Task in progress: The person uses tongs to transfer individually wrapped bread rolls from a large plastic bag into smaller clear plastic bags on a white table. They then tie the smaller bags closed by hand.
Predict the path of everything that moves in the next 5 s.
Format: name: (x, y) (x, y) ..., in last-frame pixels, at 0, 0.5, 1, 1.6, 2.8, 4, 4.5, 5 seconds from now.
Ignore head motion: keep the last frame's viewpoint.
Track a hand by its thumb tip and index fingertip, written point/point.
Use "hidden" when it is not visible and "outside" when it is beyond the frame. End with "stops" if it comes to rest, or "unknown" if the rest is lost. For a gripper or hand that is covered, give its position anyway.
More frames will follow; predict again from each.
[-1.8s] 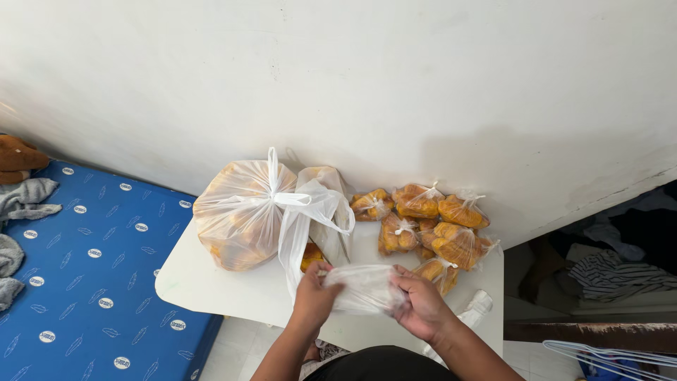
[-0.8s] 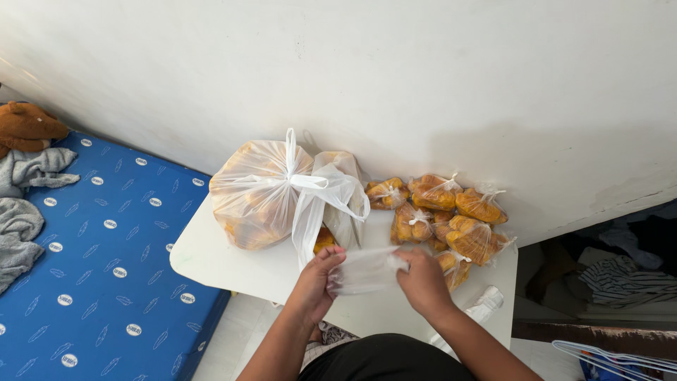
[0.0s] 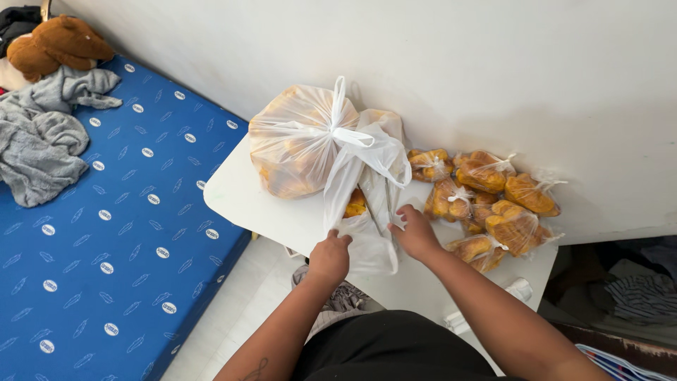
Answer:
small clear plastic bag: (369, 252) (359, 244) (348, 237) (347, 241) (347, 241) (347, 241) (369, 263) (368, 262)
metal tongs: (381, 215) (377, 206) (395, 210) (378, 197) (377, 202) (424, 235) (430, 256) (396, 259)
golden bread roll: (355, 203) (355, 203) (355, 203) (355, 203) (355, 203) (394, 206) (403, 228) (371, 243)
left hand: (338, 253)/(348, 241) (333, 244)/(345, 236) (322, 240)/(343, 215) (321, 239)/(317, 204) (323, 253)/(316, 215) (340, 254)/(338, 245) (368, 278)/(359, 251) (354, 273)/(353, 238)
right hand: (389, 226)/(399, 214) (384, 238)/(399, 209) (406, 237)/(418, 216) (398, 211)/(399, 196) (394, 226)/(403, 206) (427, 246)/(424, 249) (431, 274)/(427, 272) (397, 281)/(402, 277)

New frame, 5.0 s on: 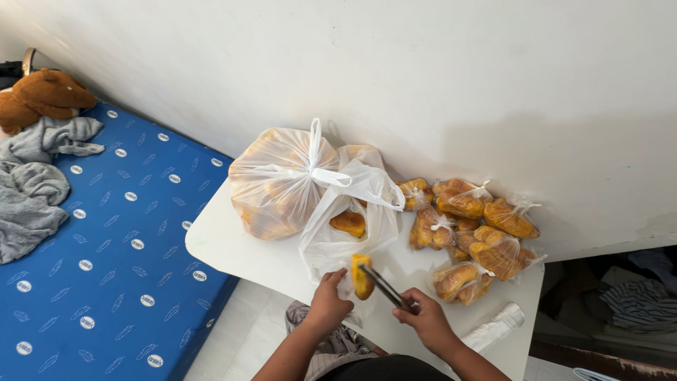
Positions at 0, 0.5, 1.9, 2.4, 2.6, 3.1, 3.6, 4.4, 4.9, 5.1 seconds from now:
small clear plastic bag: (360, 296) (345, 294) (362, 288) (364, 284) (360, 283) (357, 282) (358, 279) (364, 279) (359, 278) (365, 277)
metal tongs: (388, 290) (377, 289) (421, 248) (401, 242) (385, 237) (378, 221) (362, 217) (429, 241) (394, 276) (407, 273)
golden bread roll: (362, 275) (344, 290) (352, 284) (356, 283) (352, 284) (349, 285) (351, 281) (358, 281) (352, 280) (350, 280)
golden bread roll: (348, 222) (348, 222) (348, 222) (348, 222) (348, 222) (348, 222) (347, 221) (396, 231) (357, 276) (372, 274)
left hand: (348, 305)/(345, 268) (327, 303)/(331, 262) (324, 302)/(334, 274) (340, 300)/(345, 276) (341, 303)/(345, 278) (341, 310)/(343, 277) (344, 307)/(345, 274) (351, 306)/(352, 270) (348, 300)/(335, 256) (342, 298)/(335, 257)
right hand: (392, 310)/(397, 306) (396, 301)/(400, 290) (403, 290)/(412, 283) (400, 274)/(422, 265) (393, 254)/(407, 228) (390, 231)/(403, 224) (373, 227)/(382, 217) (436, 258)/(436, 235) (405, 290)/(406, 266) (428, 289)/(425, 263)

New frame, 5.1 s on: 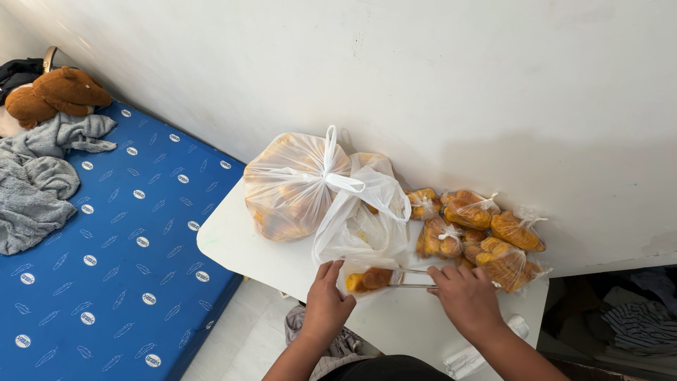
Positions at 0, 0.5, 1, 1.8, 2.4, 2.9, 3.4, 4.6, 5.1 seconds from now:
small clear plastic bag: (370, 280) (375, 284) (376, 288) (376, 288) (376, 288) (376, 288) (376, 288) (376, 288) (368, 298)
metal tongs: (411, 278) (412, 278) (419, 199) (394, 188) (383, 174) (388, 173) hidden (423, 264) (405, 293)
open white carrier bag: (363, 212) (363, 212) (370, 209) (369, 206) (369, 201) (372, 200) (385, 211) (362, 219) (362, 219)
golden bread roll: hidden hidden hidden (371, 158) (371, 158) (371, 158) (386, 165) (385, 240) (370, 275)
left hand: (348, 300)/(342, 259) (352, 303)/(352, 261) (372, 266)/(365, 250) (358, 163)/(360, 164) (354, 153)/(357, 155) (352, 158)/(360, 156) (374, 177)/(380, 173) (339, 237)/(330, 230) (347, 307)/(344, 284)
right hand: (431, 295)/(429, 269) (428, 295)/(430, 265) (423, 204)/(429, 197) (410, 202)/(412, 190) (405, 184)/(403, 175) (410, 177)/(409, 178) (425, 189)/(426, 183) (441, 278)/(434, 262) (418, 309)/(416, 287)

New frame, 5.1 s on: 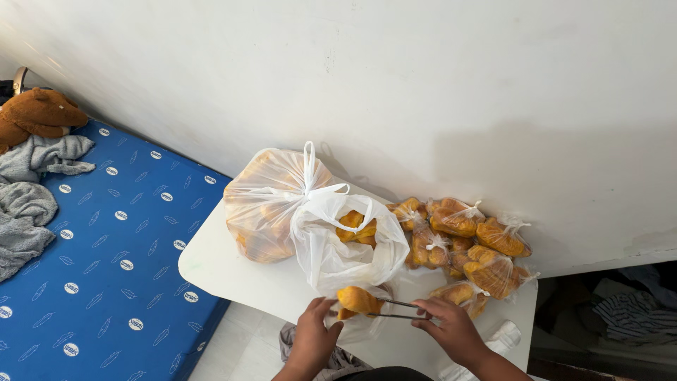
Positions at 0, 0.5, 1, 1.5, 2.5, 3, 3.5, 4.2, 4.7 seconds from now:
small clear plastic bag: (362, 315) (367, 308) (367, 306) (365, 306) (367, 308) (370, 305) (368, 301) (415, 298) (397, 290)
metal tongs: (400, 309) (394, 308) (428, 272) (376, 227) (404, 308) (403, 308) (424, 262) (512, 256) (431, 261)
golden bread roll: (360, 301) (362, 313) (356, 307) (353, 310) (349, 315) hidden hidden (400, 304) (391, 294)
golden bread roll: (362, 233) (362, 233) (362, 233) (362, 233) (368, 304) (374, 302) (363, 298) (420, 302) (401, 294)
left hand: (340, 327)/(337, 302) (343, 340)/(351, 292) (340, 331)/(344, 283) (342, 331)/(344, 282) (348, 335)/(348, 279) (352, 334)/(355, 275) (346, 330)/(346, 273) (377, 312)/(382, 273) (370, 304)/(373, 270)
right hand: (413, 325)/(410, 302) (417, 320)/(413, 300) (449, 281)/(443, 253) (404, 236)/(387, 217) (419, 323)/(411, 298) (421, 323)/(419, 295) (415, 297)/(430, 285) (463, 289)/(477, 286) (429, 285)/(436, 265)

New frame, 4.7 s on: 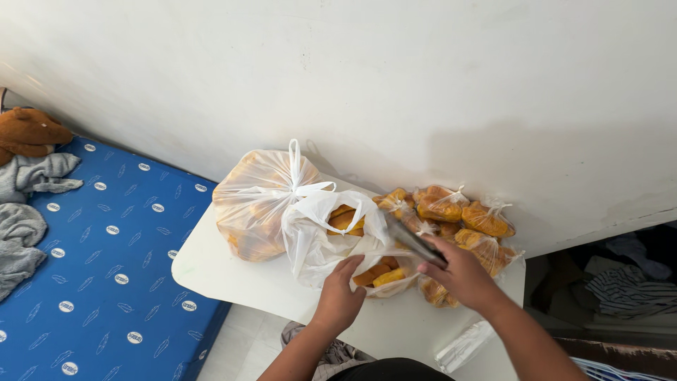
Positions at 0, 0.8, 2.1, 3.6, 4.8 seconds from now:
metal tongs: (416, 243) (389, 234) hidden hidden hidden
roll of plastic bags: (465, 344) (465, 344) (396, 256) (404, 298) (458, 283)
small clear plastic bag: hidden hidden hidden (358, 277) (340, 267)
left hand: (359, 291)/(361, 258) (364, 299)/(364, 268) (391, 292)/(371, 263) (337, 258)/(344, 272) (243, 241)/(255, 253)
right hand: (415, 266)/(421, 248) (399, 252)/(404, 234) (409, 248)/(397, 244) (396, 287)/(376, 267) (454, 262)/(440, 252)

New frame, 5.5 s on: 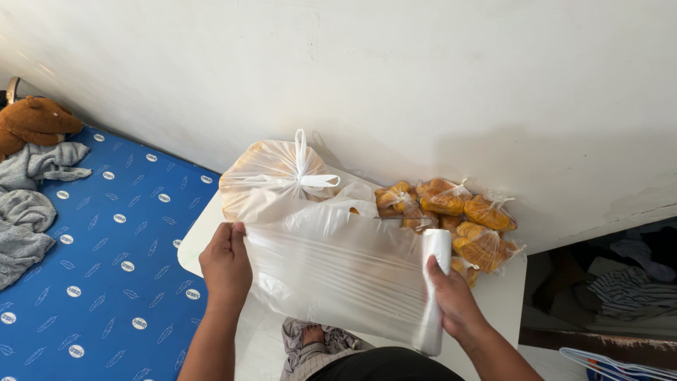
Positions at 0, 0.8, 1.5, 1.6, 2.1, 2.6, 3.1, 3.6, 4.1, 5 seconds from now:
roll of plastic bags: (433, 291) (454, 307) hidden hidden hidden hidden hidden hidden hidden hidden
small clear plastic bag: (333, 270) (256, 285) (324, 321) (334, 321) (335, 321) (338, 316) (349, 303) (360, 299) (362, 278) (361, 290)
left hand: (239, 225)/(244, 241) (172, 214)/(175, 221) (346, 247)/(328, 255) (362, 260)/(343, 267) (350, 285)/(342, 273) (346, 262)/(338, 268) (340, 266)/(339, 295) (353, 289)/(347, 296) (340, 292)/(345, 255) (313, 284)/(315, 282)
right hand: (432, 258)/(419, 267) (445, 281)/(442, 288) (394, 289)/(400, 279) (381, 281)/(381, 259) (376, 272)/(367, 263) (384, 267)/(385, 262) (399, 261)/(390, 254) (404, 260)/(394, 254) (380, 279)/(387, 273) (400, 273)/(391, 275)

